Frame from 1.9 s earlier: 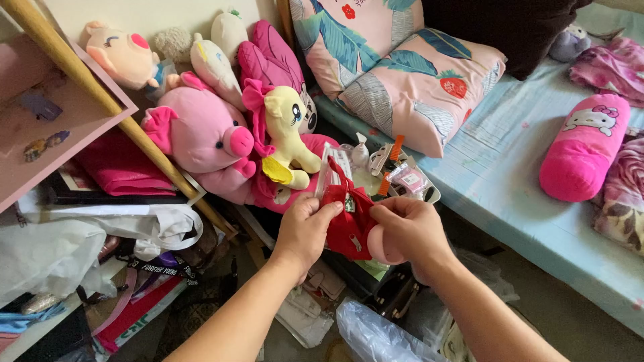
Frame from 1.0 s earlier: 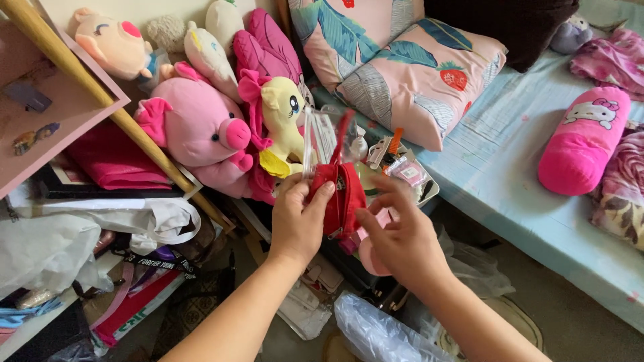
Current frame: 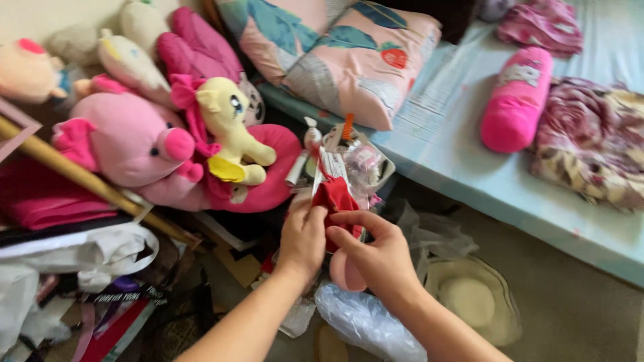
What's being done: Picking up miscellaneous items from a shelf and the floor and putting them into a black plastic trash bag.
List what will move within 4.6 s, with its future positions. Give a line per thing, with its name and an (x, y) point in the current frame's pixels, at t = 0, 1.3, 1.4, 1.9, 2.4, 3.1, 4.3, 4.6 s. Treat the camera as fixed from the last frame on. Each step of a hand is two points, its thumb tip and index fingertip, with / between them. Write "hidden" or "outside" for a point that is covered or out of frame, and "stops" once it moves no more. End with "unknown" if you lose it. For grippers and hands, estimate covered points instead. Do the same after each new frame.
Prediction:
small red zip pouch: (336, 206) (422, 257) (432, 259) (366, 238) (311, 197) (351, 172) outside outside
clear plastic zip sleeve: (330, 175) (460, 237) (467, 236) (377, 217) (312, 171) (367, 150) outside outside
small pink plastic cup: (346, 270) (464, 298) (477, 293) (428, 251) (370, 207) hidden hidden hidden
left hand: (319, 207)/(329, 207) (411, 237)/(418, 249) (419, 239)/(431, 249) (349, 231)/(358, 236) (296, 190)/(303, 197) (336, 162)/(345, 164) outside outside
right hand: (333, 230)/(333, 221) (504, 311)/(494, 281) (510, 307)/(506, 276) (446, 251)/(432, 241) (377, 204)/(372, 205) (394, 178)/(381, 179) outside outside

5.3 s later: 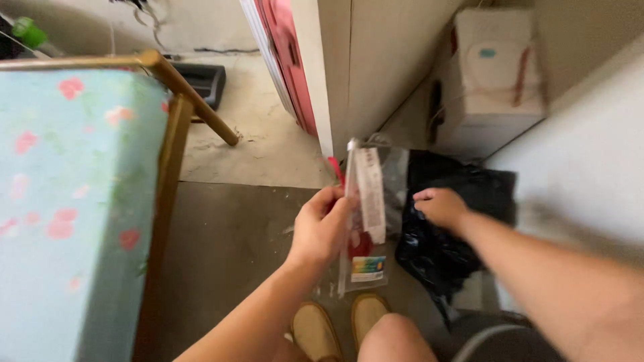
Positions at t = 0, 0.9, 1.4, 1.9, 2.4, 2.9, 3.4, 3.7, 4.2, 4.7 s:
small red zip pouch: (356, 236) (416, 117) (234, 144) (261, 285) hidden hidden hidden hidden hidden hidden
clear plastic zip sleeve: (370, 216) (440, 62) (300, 116) (302, 204) hidden hidden hidden hidden hidden hidden
black plastic trash bag: (453, 229) (388, 290) outside outside (545, 322) hidden hidden hidden hidden hidden
left hand: (352, 199)/(355, 202) (405, 32)/(410, 52) (246, 45)/(271, 98) (222, 197)/(227, 207) unknown
right hand: (416, 204)/(415, 197) (449, 265)/(442, 229) outside unknown

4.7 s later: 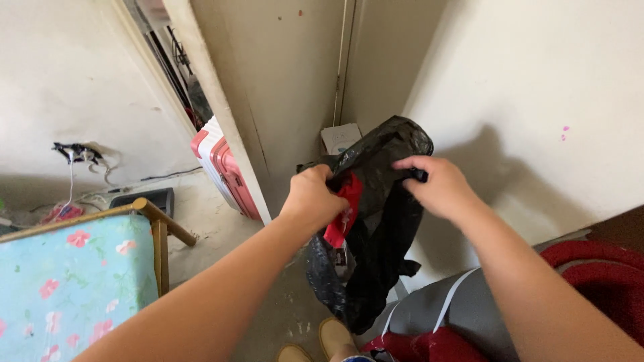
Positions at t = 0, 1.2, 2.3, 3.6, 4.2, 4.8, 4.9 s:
small red zip pouch: (343, 209) (322, 214) (334, 213) (322, 216) (316, 208) stops
black plastic trash bag: (367, 231) (364, 246) (360, 228) (333, 254) (333, 237) stops
left hand: (344, 201)/(330, 185) (322, 198)/(310, 193) (339, 199)/(319, 185) (322, 200)/(303, 182) (327, 204)/(309, 188) (317, 210)/(304, 190) (317, 207)/(304, 185)
right hand: (407, 185)/(398, 166) (355, 212)/(331, 173) (379, 190)/(374, 194) (337, 204)/(333, 194) (332, 189)/(333, 188) (354, 209)/(354, 181) (343, 225)/(330, 197)

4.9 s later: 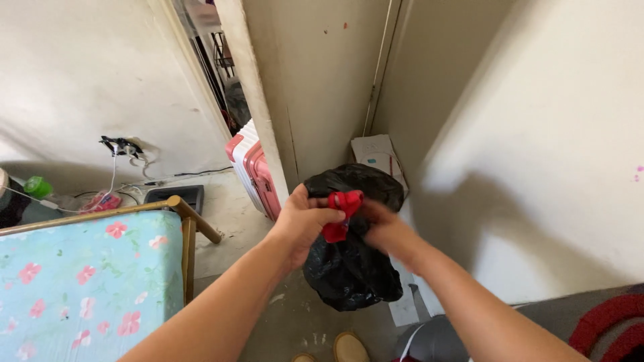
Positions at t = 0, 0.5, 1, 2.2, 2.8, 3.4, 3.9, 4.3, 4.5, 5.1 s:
small red zip pouch: (340, 214) (320, 199) (295, 193) (307, 169) (302, 180) (296, 184) (297, 188) (295, 193) (295, 192) (289, 195)
black plastic trash bag: (352, 249) (338, 235) (320, 240) (333, 199) (323, 221) (309, 226) (307, 230) (307, 231) (306, 231) (302, 236)
left hand: (342, 215)/(331, 192) (315, 192)/(301, 175) (296, 199)/(279, 178) (308, 177)/(294, 147) (307, 186)/(288, 167) (299, 193)/(280, 173) (296, 195)/(280, 180) (289, 198)/(281, 180) (289, 199)/(282, 180) (291, 191)/(275, 182)
right hand: (367, 234)/(355, 205) (303, 276)/(296, 249) (325, 200)/(329, 184) (322, 155)/(320, 158) (315, 167)/(313, 166) (309, 171)/(307, 181) (307, 176)/(302, 176) (306, 179)/(304, 184) (316, 181)/(315, 187) (296, 180)/(299, 179)

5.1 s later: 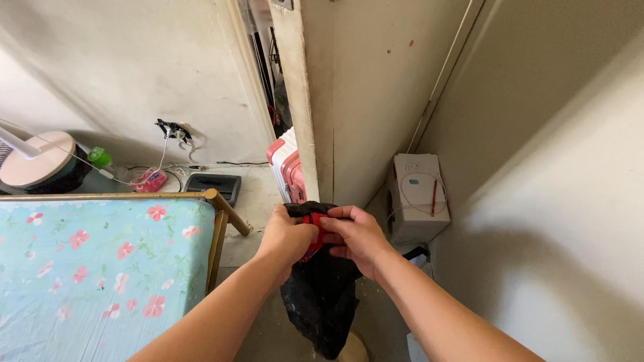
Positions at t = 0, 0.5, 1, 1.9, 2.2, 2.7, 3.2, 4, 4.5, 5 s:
black plastic trash bag: (321, 282) (325, 281) (324, 282) (327, 279) (329, 276) (338, 277) (325, 283) (336, 275) stops
left hand: (316, 230)/(301, 214) (306, 233)/(295, 217) (305, 225)/(299, 217) (307, 217)/(302, 215) (310, 228)/(301, 214) (316, 235)/(309, 218) (316, 230)/(310, 218) (309, 225)/(297, 218) (315, 234)/(305, 215) (319, 237)/(308, 217)
right hand: (324, 219)/(327, 215) (336, 225)/(333, 230) (335, 216)/(330, 222) (329, 225)/(323, 223) (331, 220)/(326, 218) (339, 221)/(339, 222) (322, 230)/(321, 222) (337, 218)/(330, 219) (322, 230)/(323, 229) (346, 225)/(344, 223)

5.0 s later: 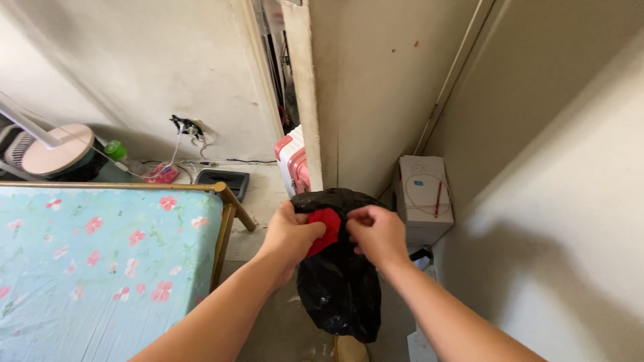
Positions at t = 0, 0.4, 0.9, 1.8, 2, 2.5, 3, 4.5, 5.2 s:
small red zip pouch: (323, 230) (320, 230) (322, 231) (323, 234) (322, 233) (315, 234) (317, 235) (344, 237) (398, 242)
black plastic trash bag: (339, 266) (340, 269) (344, 265) (342, 269) (341, 268) (329, 279) (334, 277) (328, 285) (344, 271)
left hand: (322, 229)/(312, 210) (322, 225)/(311, 207) (322, 225)/(310, 207) (321, 236)/(318, 209) (318, 236)/(314, 210) (313, 231)/(306, 213) (308, 222)/(323, 218) (332, 212)/(318, 213) (343, 215)/(338, 219)
right hand: (349, 220)/(347, 218) (345, 210)/(342, 211) (331, 213)/(338, 220) (339, 213)/(339, 213) (352, 211)/(349, 207) (335, 215)/(331, 218) (349, 206)/(347, 207) (347, 225)/(340, 219) (398, 238)/(399, 230)

